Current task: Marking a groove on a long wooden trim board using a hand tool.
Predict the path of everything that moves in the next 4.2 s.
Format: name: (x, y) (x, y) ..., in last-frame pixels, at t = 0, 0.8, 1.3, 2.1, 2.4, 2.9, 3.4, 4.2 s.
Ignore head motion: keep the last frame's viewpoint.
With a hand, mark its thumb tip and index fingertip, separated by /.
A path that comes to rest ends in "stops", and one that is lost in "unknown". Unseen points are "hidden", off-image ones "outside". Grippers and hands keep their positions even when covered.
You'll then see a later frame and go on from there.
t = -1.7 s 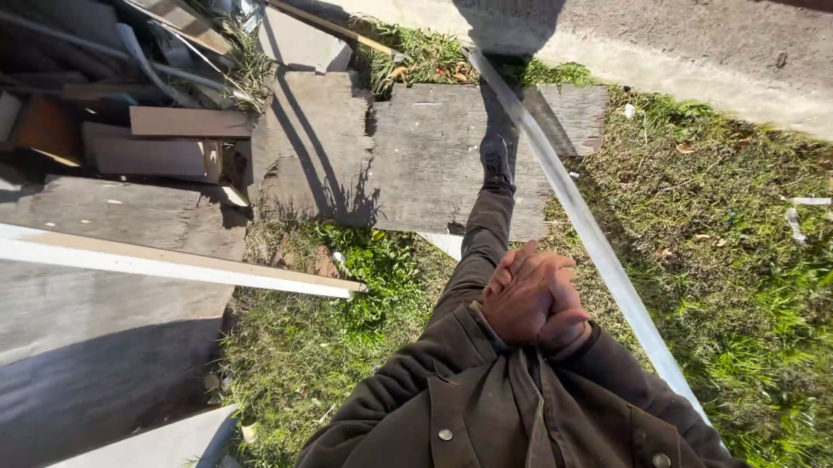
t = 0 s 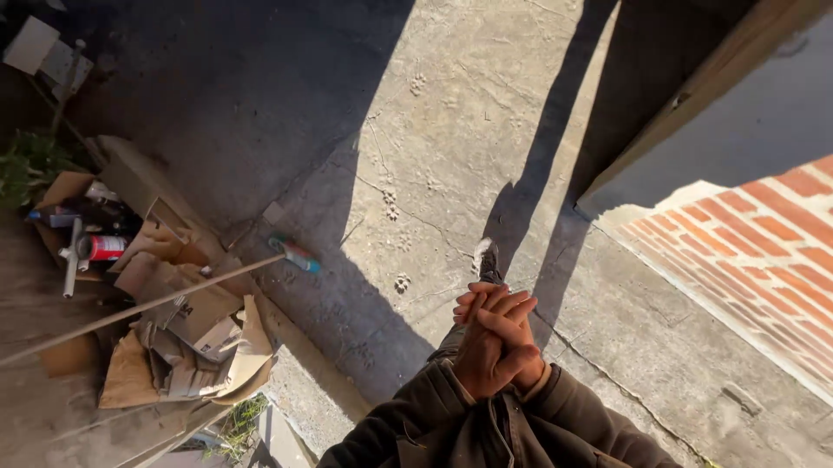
left hand: (537, 352)/(531, 297) outside outside outside outside outside outside outside
right hand: (495, 326)/(481, 309) outside outside outside outside outside outside outside

